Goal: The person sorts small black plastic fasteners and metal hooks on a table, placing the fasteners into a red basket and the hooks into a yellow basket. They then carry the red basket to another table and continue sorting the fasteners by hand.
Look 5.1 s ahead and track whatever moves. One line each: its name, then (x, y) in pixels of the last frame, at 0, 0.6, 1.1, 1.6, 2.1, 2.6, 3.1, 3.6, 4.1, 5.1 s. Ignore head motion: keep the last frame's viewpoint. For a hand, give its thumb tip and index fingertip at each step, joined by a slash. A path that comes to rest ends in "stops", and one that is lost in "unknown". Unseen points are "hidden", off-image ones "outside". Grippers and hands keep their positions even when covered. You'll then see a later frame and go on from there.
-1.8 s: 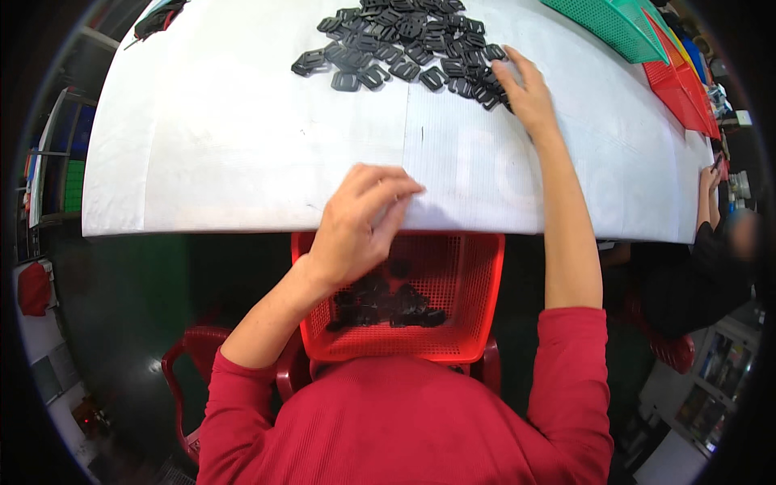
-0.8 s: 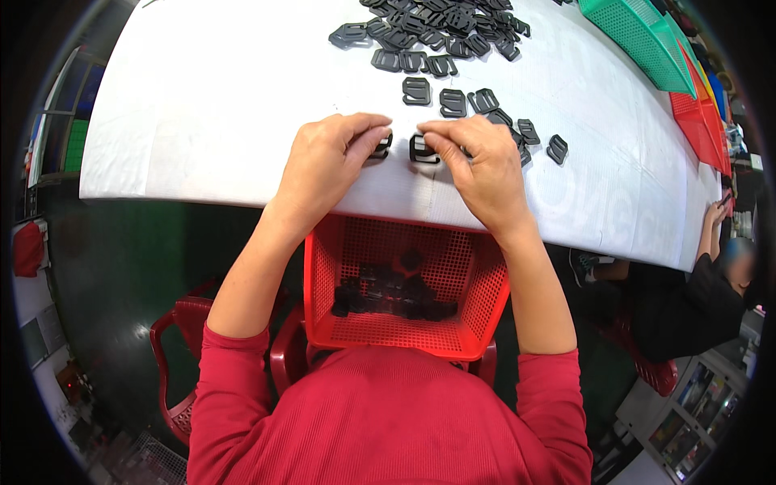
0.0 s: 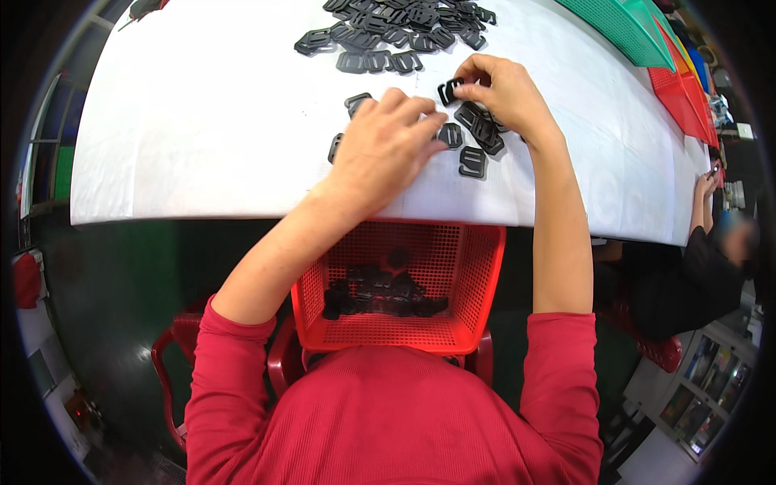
bunch of black plastic buckles: (443, 127) (453, 128) (443, 132) (440, 134) (432, 136) (423, 142) hidden hidden hidden hidden
bunch of black plastic buckles: hidden hidden hidden hidden hidden hidden (384, 52) (418, 38) (437, 102) (445, 129)
left hand: (432, 141)/(440, 117) (458, 142)/(483, 121) (445, 167)/(452, 151) (467, 178)/(476, 152) (336, 94)/(346, 81) (426, 191)/(407, 85) (362, 201)/(375, 129) (395, 35)/(394, 16) (378, 104)/(388, 78) (397, 156)/(409, 133)
right hand: (463, 89)/(462, 78) (504, 120)/(499, 97) (508, 138)/(507, 126) (504, 138)/(503, 122) (532, 135)/(529, 118) (424, 124)/(426, 85) (452, 238)/(438, 209) (388, 114)/(424, 44) (498, 122)/(505, 98) (446, 132)/(443, 118)

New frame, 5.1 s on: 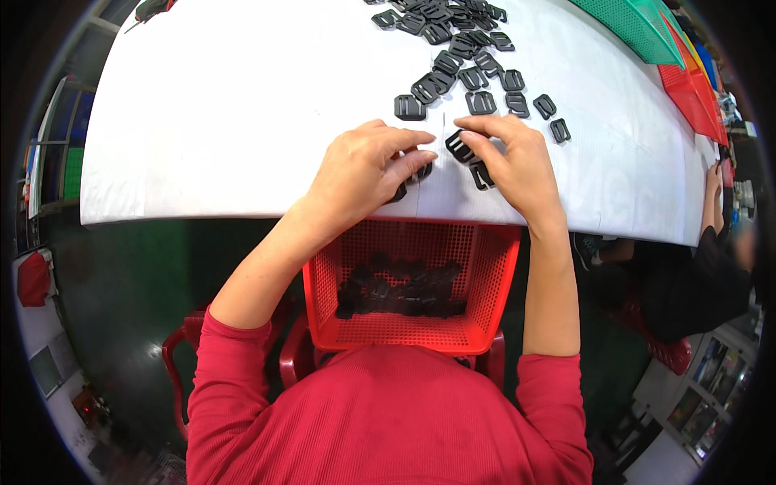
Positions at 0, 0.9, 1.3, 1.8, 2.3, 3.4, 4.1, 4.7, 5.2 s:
bunch of black plastic buckles: (461, 127) (433, 141) (436, 131) (470, 137) (471, 137) (481, 138) (449, 133) (420, 279) hidden
bunch of black plastic buckles: hidden hidden hidden hidden hidden hidden hidden (455, 30) (438, 24)
left hand: (412, 154)/(423, 131) (380, 171)/(389, 156) (373, 155)/(379, 139) (441, 120)/(451, 105) (470, 92)/(471, 84) (463, 117)/(479, 100) (398, 46)/(395, 20) (406, 249)/(425, 207) (440, 57)/(418, 11)
right hand: (461, 130)/(458, 116) (438, 61)/(441, 53) (465, 76)/(472, 64) (515, 91)/(515, 82) (511, 52)/(513, 49) (530, 81)/(530, 68) (537, 104)/(548, 80) (447, 247)/(446, 199) (442, 30)/(460, 1)

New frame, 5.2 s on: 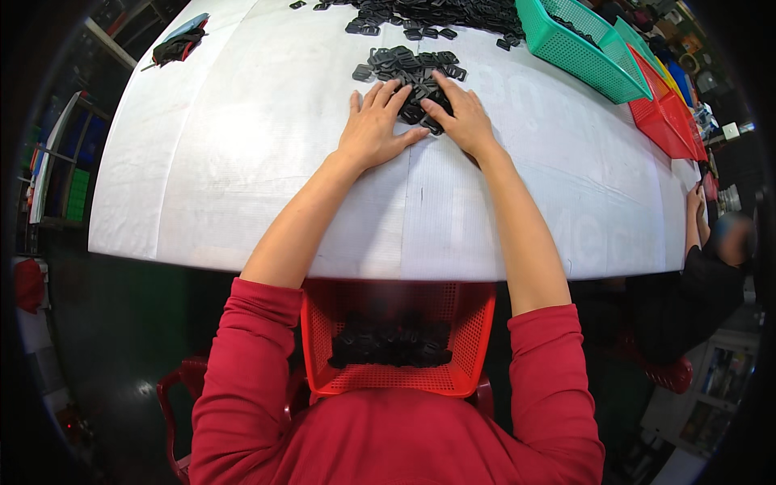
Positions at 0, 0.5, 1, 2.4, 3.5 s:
bunch of black plastic buckles: (418, 103) (417, 176) (409, 177) (417, 185) (427, 182)
left hand: (422, 132)/(403, 89) (370, 218)/(398, 204) (371, 190)/(377, 174) (370, 135)/(372, 123) (432, 156)/(431, 142)
right hand: (423, 107)/(440, 75) (456, 196)/(454, 179) (401, 197)/(405, 175) (402, 233)/(399, 213) (481, 176)/(488, 157)

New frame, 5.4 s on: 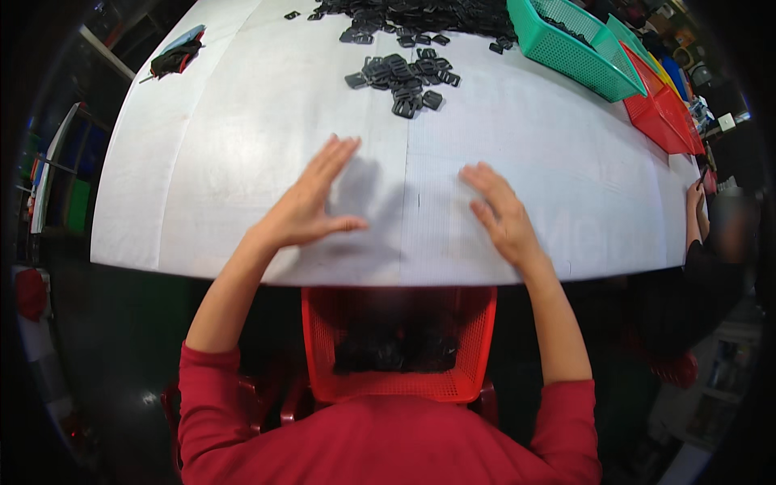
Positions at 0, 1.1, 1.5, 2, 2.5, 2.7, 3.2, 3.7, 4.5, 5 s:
bunch of black plastic buckles: (406, 79) (405, 189) (406, 203) (408, 191) (406, 186) (395, 190) (395, 190) (409, 211) (444, 167) (443, 173)
black plastic buckle: hidden (438, 263) (446, 264) (418, 249) (406, 249) (406, 249) (406, 249) hidden hidden hidden
left hand: (361, 212)/(352, 126) (353, 232)/(368, 213) (361, 258)/(367, 234) (410, 256)/(412, 235) (354, 210)/(354, 192) (339, 191)/(342, 176) (306, 211)/(307, 189) (404, 237)/(414, 187) (465, 220)/(466, 206) (438, 222)/(448, 203)
right hand: (472, 188)/(470, 160) (472, 205)/(469, 186) (433, 259)/(441, 242) (420, 223)/(416, 205) (393, 218)/(391, 202) (401, 216)/(401, 202) (431, 241)/(430, 221) (447, 233)/(446, 214) (493, 226)/(498, 210) (488, 203)/(492, 187)

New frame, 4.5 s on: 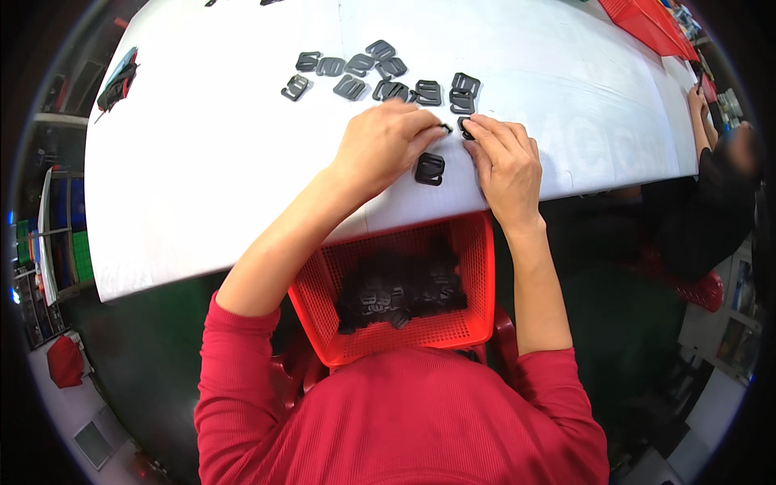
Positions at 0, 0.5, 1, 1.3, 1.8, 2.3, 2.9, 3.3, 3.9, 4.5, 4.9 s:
bunch of black plastic buckles: (394, 91) (396, 98) (393, 104) (390, 111) (395, 105) (401, 119) (423, 109) (418, 105) (402, 248) hidden hidden
black plastic buckle: (466, 85) (466, 85) (467, 79) (476, 80) (491, 82) (491, 82) (491, 82) hidden hidden hidden hidden
left hand: (433, 143)/(432, 127) (402, 152)/(409, 129) (401, 115)/(411, 88) (375, 118)/(382, 88) (364, 126)/(361, 91) (351, 119)/(342, 108) (285, 84)/(267, 66) (362, 66)/(356, 38) (374, 256)/(376, 208) (243, 57)/(224, 44) outside
right hand: (470, 144)/(469, 124) (458, 119)/(458, 101) (472, 92)/(471, 77) (448, 104)/(447, 81) (493, 69)/(490, 57) (333, 58)/(331, 50) (488, 34)/(488, 24) (407, 69)/(406, 46) (405, 247)/(391, 209) outside outside

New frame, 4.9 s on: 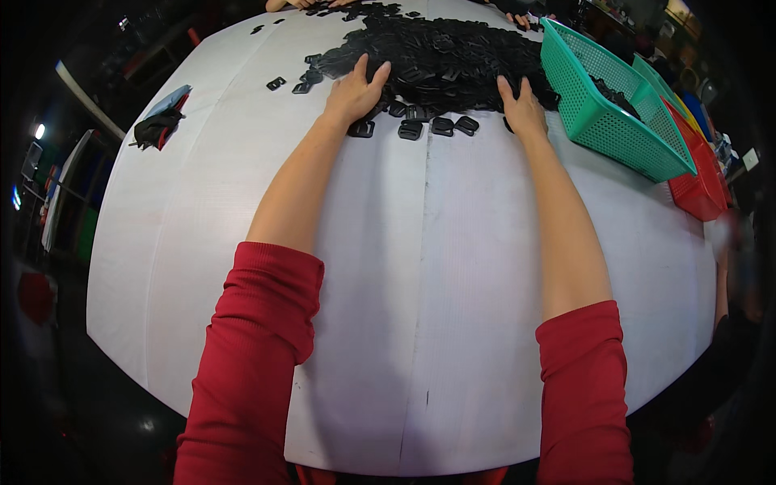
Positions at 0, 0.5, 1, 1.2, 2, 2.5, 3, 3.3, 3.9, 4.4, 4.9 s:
heap of black plastic buckles: (436, 95) (441, 139) (419, 266) (419, 333) (420, 344) stops
black plastic buckle: hidden hidden hidden hidden (435, 420) (470, 446) stops
left hand: (387, 68)/(362, 59) (432, 85)/(425, 78) (428, 287)/(434, 251) (376, 367)/(393, 343) (397, 415)/(402, 396) (400, 429)/(409, 415) (432, 424)/(443, 406) (445, 387)/(453, 367) (491, 347)/(495, 326) (464, 340)/(466, 314) (447, 351)/(455, 327)
right hand: (496, 81)/(525, 81) (457, 78)/(455, 72) (442, 267)/(451, 226) (455, 362)/(461, 326) (455, 425)/(457, 416) (453, 382)/(455, 361) (495, 401)/(516, 377) (512, 409)/(524, 391) (527, 386)/(523, 375) (540, 350)/(542, 334) (546, 369)/(557, 343)

